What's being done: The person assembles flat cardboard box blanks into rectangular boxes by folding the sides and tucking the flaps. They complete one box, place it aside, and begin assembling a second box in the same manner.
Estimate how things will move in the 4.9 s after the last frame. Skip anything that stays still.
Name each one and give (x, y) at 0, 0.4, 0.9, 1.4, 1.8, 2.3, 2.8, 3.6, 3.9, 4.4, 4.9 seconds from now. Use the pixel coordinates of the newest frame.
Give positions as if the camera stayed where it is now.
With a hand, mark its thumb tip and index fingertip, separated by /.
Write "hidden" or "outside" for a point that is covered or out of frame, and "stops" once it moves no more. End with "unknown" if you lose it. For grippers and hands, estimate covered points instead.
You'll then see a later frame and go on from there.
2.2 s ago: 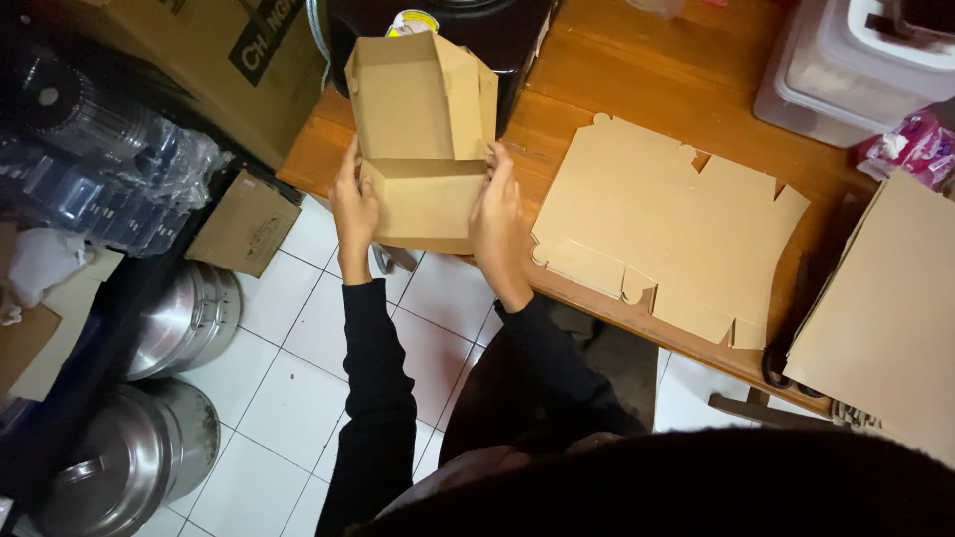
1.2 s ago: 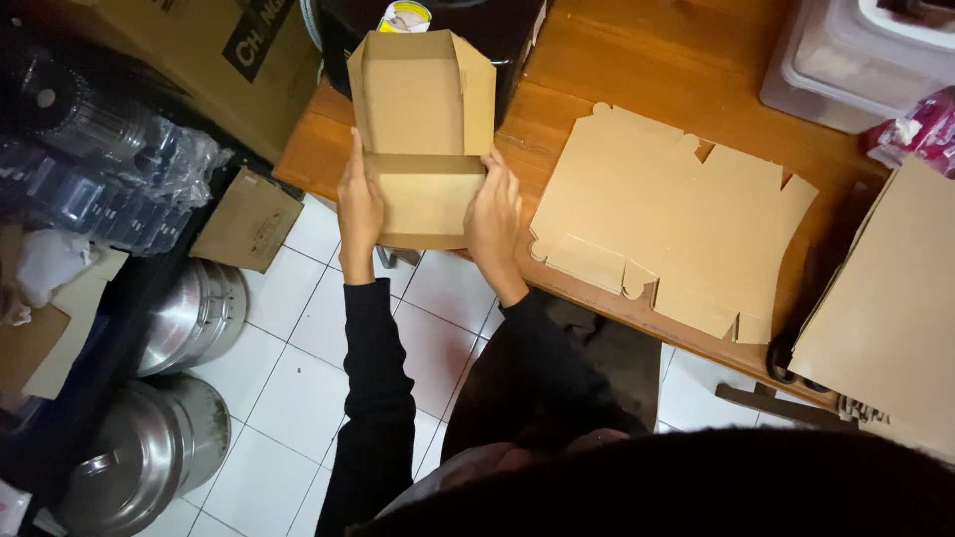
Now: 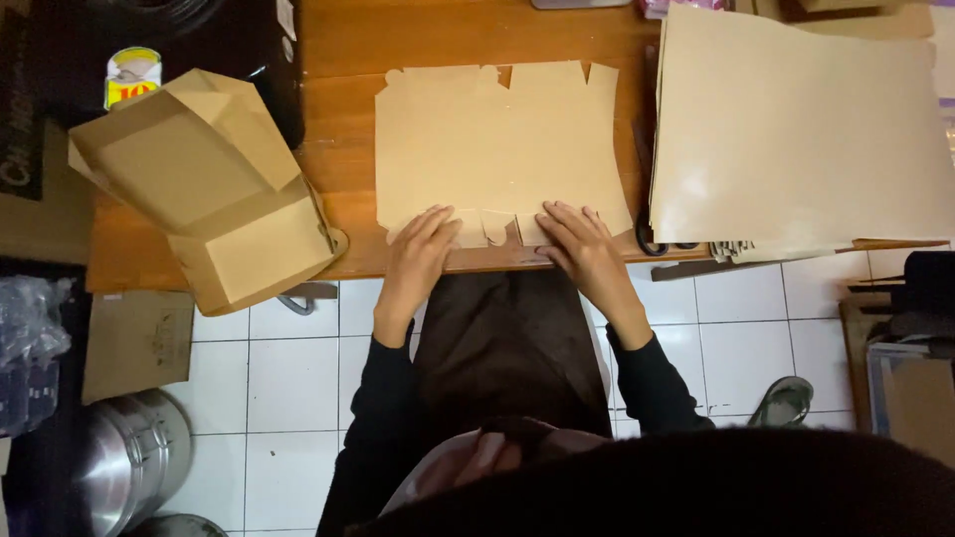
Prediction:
die-cut cardboard box blank: (500, 154) (520, 150) (527, 161) (491, 180) (541, 168) (540, 157) (542, 152) (524, 217) (517, 194) (538, 175) (524, 150)
left hand: (454, 247)/(459, 224) (466, 233)/(470, 225) (493, 212)/(497, 217) (402, 241)/(428, 243) (534, 279)/(529, 271) (528, 244)/(508, 235) (478, 262)/(428, 171) (448, 228)/(445, 227) (451, 186)/(434, 191) (474, 203)/(448, 225) (515, 284)/(531, 263)
right hand: (539, 253)/(536, 218) (567, 233)/(565, 228) (509, 236)/(517, 192) (554, 225)/(544, 220) (573, 287)/(567, 268) (562, 255)/(566, 233) (583, 252)/(592, 245) (578, 242)/(609, 259) (576, 195)/(607, 199) (544, 249)/(554, 219) (557, 224)/(577, 182)

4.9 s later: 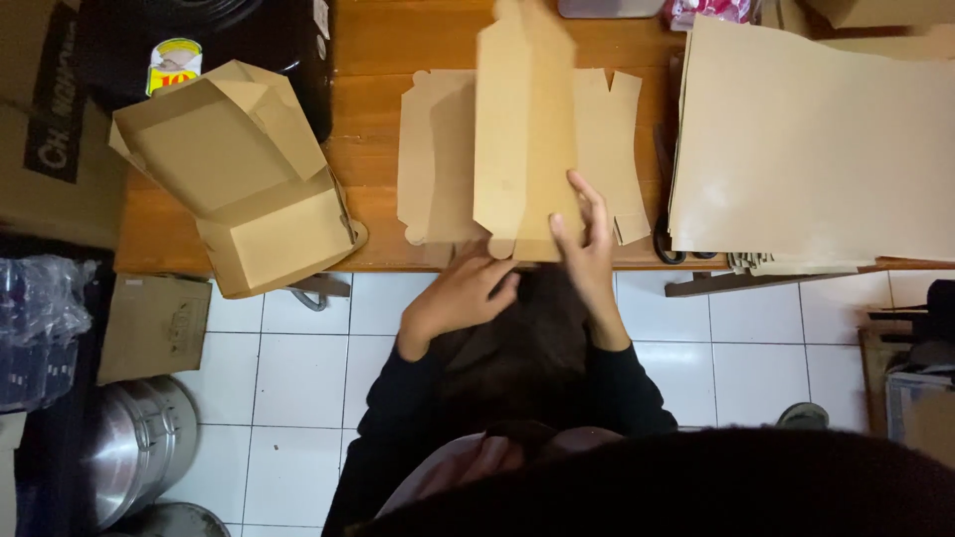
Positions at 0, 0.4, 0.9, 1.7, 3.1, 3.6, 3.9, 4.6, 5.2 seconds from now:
die-cut cardboard box blank: (525, 137) (494, 176) (525, 158) (522, 143) (523, 169) (520, 168) (520, 162) (499, 157) (493, 164)
left hand: (517, 274)/(533, 253) (435, 250)/(452, 215) (489, 240)/(498, 244) (514, 257)/(509, 252) (440, 227)/(436, 223) (456, 166)/(426, 164) (472, 177)/(425, 139) (553, 235)/(557, 229) (550, 224)/(539, 216)
right hand: (559, 214)/(580, 172) (591, 177)/(580, 149) (527, 282)/(544, 239) (550, 248)/(554, 244) (588, 241)/(600, 243) (583, 183)/(609, 198) (585, 179)/(610, 190) (602, 234)/(595, 227) (586, 224)/(605, 221)

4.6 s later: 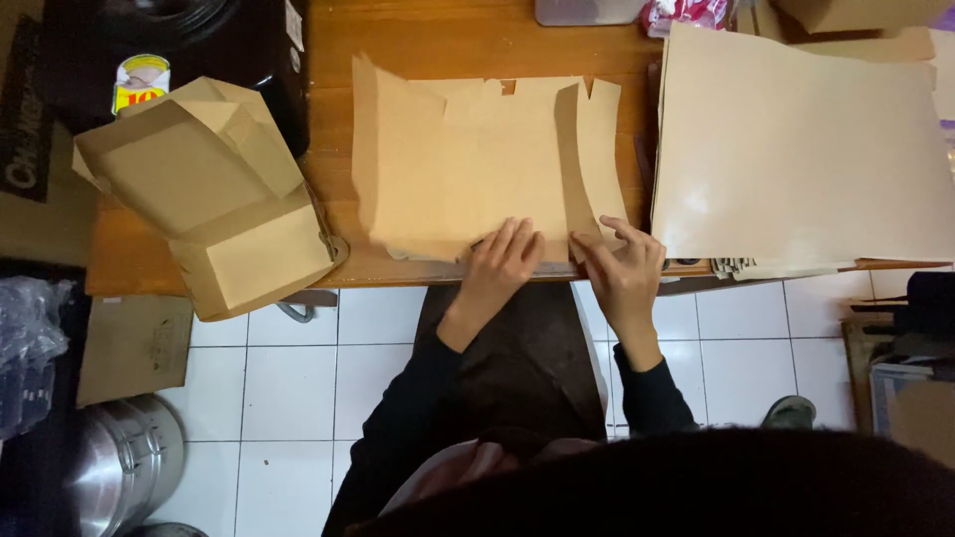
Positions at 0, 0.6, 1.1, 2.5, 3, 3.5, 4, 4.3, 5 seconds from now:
die-cut cardboard box blank: (477, 167) (472, 174) (474, 171) (504, 163) (502, 150) (501, 151) (500, 150) (502, 151) (469, 150)
left hand: (535, 244)/(539, 238) (532, 232)/(520, 225) (521, 238)/(512, 207) (461, 285)/(458, 248) (458, 209)/(441, 197) (398, 255)/(417, 233) (407, 238)/(417, 238) (406, 206)/(392, 194) (428, 226)/(422, 252)
right hand: (583, 242)/(576, 236) (568, 232)/(587, 229) (531, 245)/(534, 224) (569, 235)/(580, 227) (464, 262)/(461, 237) (446, 269)/(454, 220) (447, 265)/(454, 217) (448, 257)/(455, 217) (441, 242)/(430, 228)

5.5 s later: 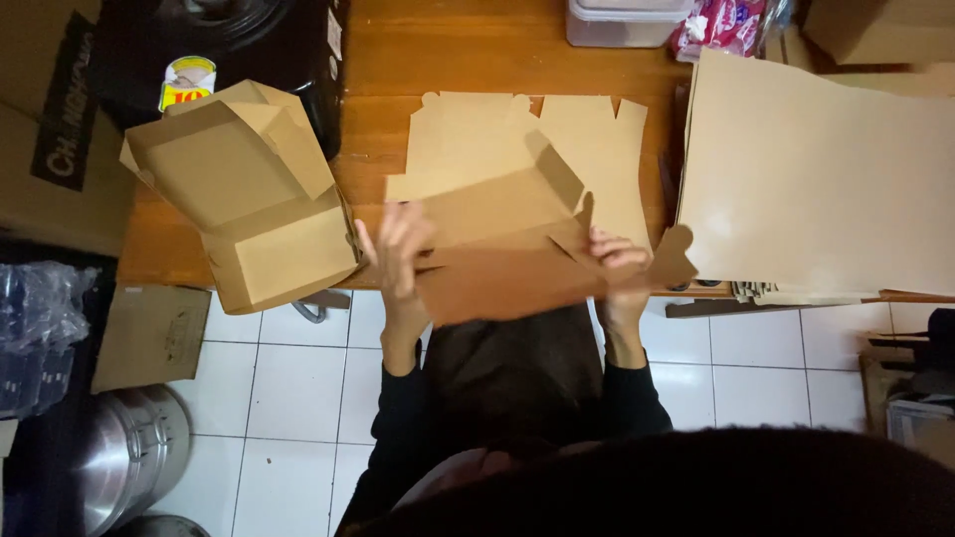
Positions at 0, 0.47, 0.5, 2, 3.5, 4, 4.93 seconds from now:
die-cut cardboard box blank: (515, 239) (519, 202) (519, 203) (512, 191) (517, 186) (513, 184) (517, 175)
left hand: (447, 240)/(425, 214) (510, 249)/(518, 246) (512, 249)/(519, 245) (560, 291)/(559, 249) (535, 211)/(538, 193) (523, 245)/(513, 237) (474, 240)/(460, 224)
right hand: (602, 260)/(607, 266) (616, 273)/(651, 249) (615, 274)/(632, 253) (613, 228)/(635, 210) (537, 254)/(554, 223) (544, 252)/(552, 221) (569, 236)/(563, 223)

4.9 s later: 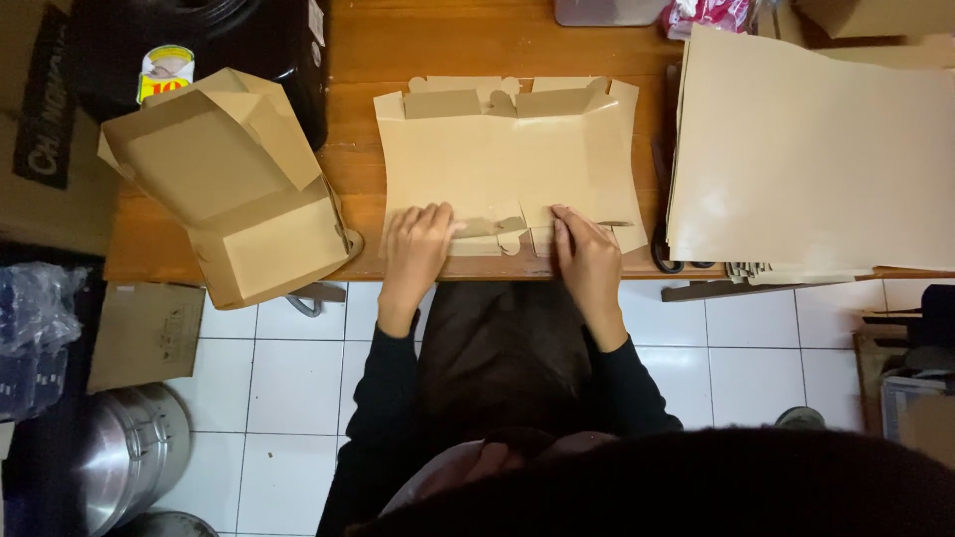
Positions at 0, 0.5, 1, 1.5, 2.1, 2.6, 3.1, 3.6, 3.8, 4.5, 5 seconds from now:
die-cut cardboard box blank: (504, 164) (501, 155) (505, 160) (508, 156) (514, 153) (523, 134) (532, 129) stops
left hand: (464, 231)/(449, 216) (449, 210)/(444, 199) (386, 254)/(397, 248) (396, 228)/(395, 200) (465, 255)/(459, 255) (502, 227)/(491, 238) (532, 218)/(513, 223) (524, 208)/(507, 221) (525, 208)/(510, 220) (520, 218)/(513, 222) (517, 228)/(521, 232)
right hand: (559, 224)/(553, 211) (494, 249)/(487, 223) (479, 236)/(471, 209) (475, 235)/(473, 210) (544, 235)/(558, 216) (526, 233)/(521, 241) (528, 236)/(528, 242) (526, 232)/(524, 236) (520, 225)/(518, 239) (519, 229)/(521, 245) (521, 227)/(521, 236)

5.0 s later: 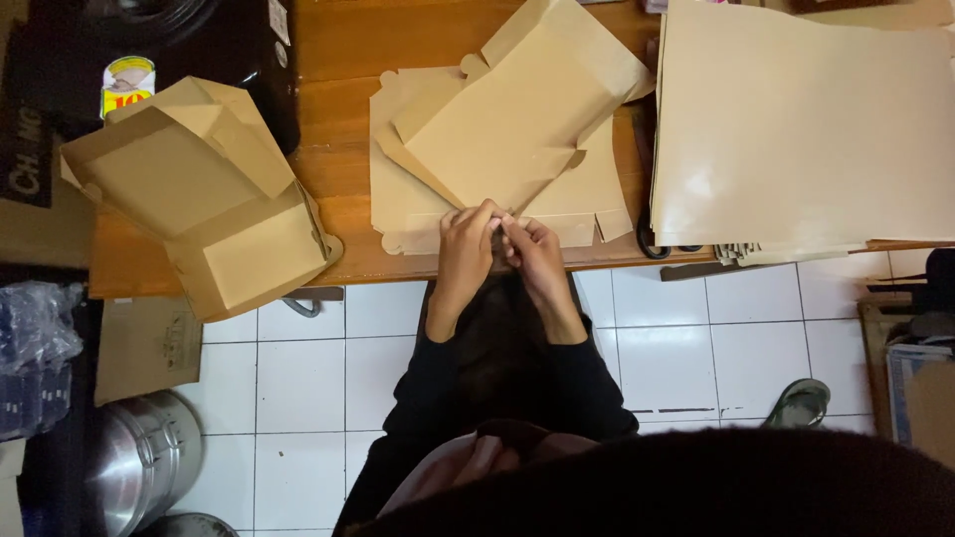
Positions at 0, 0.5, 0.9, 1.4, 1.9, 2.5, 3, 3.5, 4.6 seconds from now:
die-cut cardboard box blank: (512, 113) (511, 113) (511, 113) (511, 114) (509, 117) (512, 112) (492, 132) (447, 182) (446, 160)
left hand: (499, 221)/(503, 225) (495, 214)/(500, 216) (490, 214)/(500, 211) (497, 230)/(492, 221) (480, 229)/(486, 222) (496, 220)/(485, 220) (537, 248)/(525, 247) (491, 298)/(488, 293) (573, 173)/(572, 158)
right hand: (503, 220)/(504, 229) (507, 227)/(507, 227) (502, 223)/(500, 220) (527, 216)/(525, 195) (500, 214)/(503, 217) (503, 213)/(503, 205) (525, 216)/(540, 204) (567, 159)/(567, 146) (562, 209)/(568, 202)

